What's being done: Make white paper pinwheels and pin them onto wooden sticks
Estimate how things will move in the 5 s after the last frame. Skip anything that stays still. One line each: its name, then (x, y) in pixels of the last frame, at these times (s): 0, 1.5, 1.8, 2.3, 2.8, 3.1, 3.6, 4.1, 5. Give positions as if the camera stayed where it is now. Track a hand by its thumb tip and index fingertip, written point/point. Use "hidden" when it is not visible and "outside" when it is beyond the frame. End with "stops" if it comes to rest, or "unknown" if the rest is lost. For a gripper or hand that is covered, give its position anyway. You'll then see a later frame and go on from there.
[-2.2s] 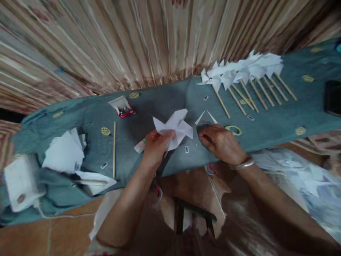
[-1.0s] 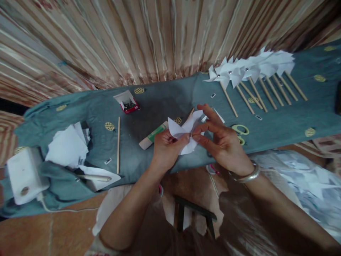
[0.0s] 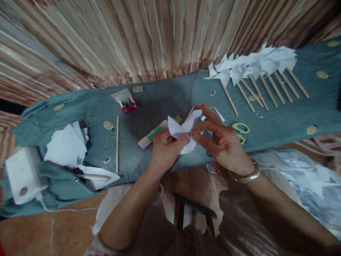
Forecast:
left hand: (191, 136)/(189, 135) (197, 135)/(189, 132) (197, 134)/(190, 133) (195, 135)/(189, 132) (197, 137)/(190, 134) (198, 137)/(192, 134) (197, 137)/(192, 136) (193, 134)/(188, 132) (193, 133)/(187, 130)
right hand: (193, 136)/(193, 137) (190, 133)/(191, 137) (191, 133)/(192, 136) (192, 133)/(200, 128) (195, 135)/(194, 132) (195, 136)/(193, 134) (195, 135)/(193, 134) (192, 132)/(192, 132) (191, 130)/(189, 129)

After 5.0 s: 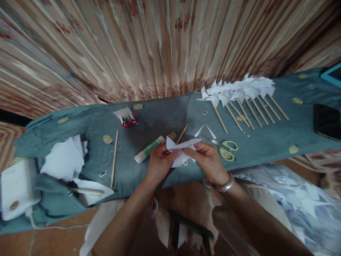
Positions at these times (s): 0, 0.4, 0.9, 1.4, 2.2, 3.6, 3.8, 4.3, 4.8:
white paper pinwheel: (182, 149) (182, 149) (184, 151) (196, 160) (210, 160) (215, 161) (215, 161) (217, 161) (218, 162)
wooden stick: (181, 135) (181, 135) (181, 135) (181, 136) (199, 150) (201, 155) (202, 155) (204, 154) (206, 155)
silver thumbtack: hidden (182, 151) (184, 153) (198, 159) hidden hidden hidden hidden hidden
left hand: (186, 151)/(181, 148) (184, 152)/(181, 149) (188, 154)/(182, 152) (180, 143)/(183, 136) (197, 155)/(193, 168) (198, 164)/(194, 162) (199, 164)/(194, 163) (201, 163)/(196, 162) (202, 165)/(196, 163)
right hand: (183, 149)/(182, 147) (182, 152)/(182, 148) (183, 153)/(181, 152) (199, 160)/(196, 158) (217, 158)/(214, 154) (222, 161)/(217, 154) (220, 160)/(217, 155) (223, 161)/(219, 155) (222, 160)/(220, 155)

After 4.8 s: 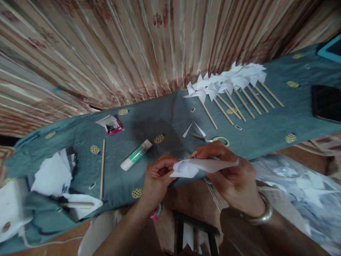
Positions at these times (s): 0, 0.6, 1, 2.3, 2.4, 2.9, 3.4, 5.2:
white paper pinwheel: (197, 167) (187, 162) (180, 161) (166, 182) (166, 182) (166, 182) (165, 182) (169, 181)
wooden stick: (189, 158) hidden hidden (170, 231) (170, 230) (174, 231) (173, 232) (176, 223)
left hand: (185, 170)/(180, 168) (181, 173)/(176, 168) (175, 178)/(172, 173) (176, 207)/(171, 201) (176, 207)/(171, 200) (173, 203)/(172, 200) (174, 208)/(172, 199) (175, 203)/(176, 200)
right hand: (203, 164)/(197, 160) (190, 157)/(190, 155) (184, 159)/(181, 156) (169, 182)/(174, 181) (169, 180)/(175, 180) (170, 181)/(174, 177) (167, 181)/(171, 176) (171, 181)/(177, 179)

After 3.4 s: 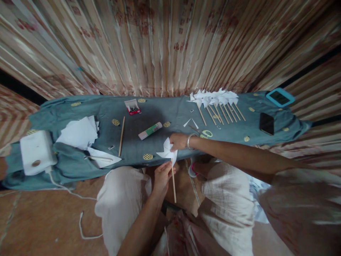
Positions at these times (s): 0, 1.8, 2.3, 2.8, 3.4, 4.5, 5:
white paper pinwheel: (169, 151) (171, 151) (171, 151) (171, 152) (170, 151) (175, 125) (176, 100)
wooden stick: (173, 178) (175, 176) (175, 175) (175, 178) (176, 175) (177, 156) (179, 126)
silver thumbtack: hidden hidden hidden hidden hidden (175, 125) (177, 100)
left hand: (176, 162)/(172, 163) (176, 162)/(175, 164) (176, 161)/(174, 164) (175, 162)/(174, 164) (176, 162)/(174, 164) (180, 140)/(176, 140) (182, 113)/(177, 113)

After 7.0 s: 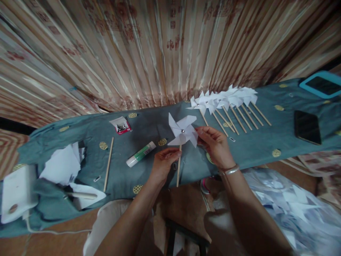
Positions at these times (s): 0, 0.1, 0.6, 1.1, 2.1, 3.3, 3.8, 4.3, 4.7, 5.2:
white paper pinwheel: (183, 131) (182, 131) (181, 130) (180, 130) (184, 134) (179, 144) (180, 142) (181, 140) stops
wooden stick: (180, 161) (180, 161) (179, 160) (180, 162) (187, 164) (180, 170) (178, 168) (172, 166) (174, 161) (171, 162)
silver thumbtack: (183, 131) (182, 131) (181, 130) (181, 130) (184, 134) (179, 144) (181, 142) stops
left hand: (183, 153)/(180, 152) (183, 152)/(180, 152) (183, 151)/(179, 150) (185, 152)/(181, 152) (191, 156)/(187, 156) (179, 145)/(177, 145) (184, 154)/(180, 149) (182, 152)/(179, 149) (182, 149)/(182, 149) (180, 147)/(180, 147)
right hand: (197, 132)/(196, 132) (196, 132)/(195, 133) (194, 133)/(192, 137) (192, 139)/(196, 131) (187, 140)/(191, 141) (180, 148)/(183, 149) (181, 144)/(185, 142) (182, 141)/(188, 132) (182, 140)/(185, 136) (183, 140)/(185, 136)

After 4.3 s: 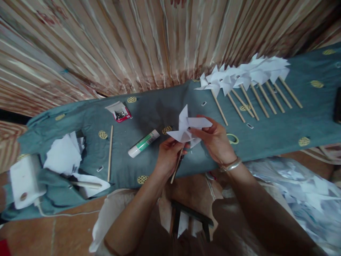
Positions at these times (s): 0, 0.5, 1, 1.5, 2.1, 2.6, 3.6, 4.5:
white paper pinwheel: (189, 128) (190, 128) (190, 127) (189, 131) (187, 133) (180, 129) (185, 132) (184, 132)
wooden stick: (178, 159) (181, 153) (177, 153) (173, 154) stops
silver thumbtack: (189, 129) (190, 128) (190, 128) (190, 131) (187, 133) stops
left hand: (189, 141)/(186, 138) (190, 138)/(189, 137) (187, 135)/(187, 136) (177, 121)/(182, 125) (190, 132)/(186, 130) (183, 128)/(181, 129) (188, 131)/(185, 131) (189, 134)/(184, 132)
right hand: (190, 129)/(196, 118) (190, 128)/(194, 123) (191, 128)/(193, 123) (190, 133)/(193, 123) (189, 132)/(190, 122) (189, 141)/(187, 139) (190, 136)/(190, 138) (189, 136)/(189, 138)

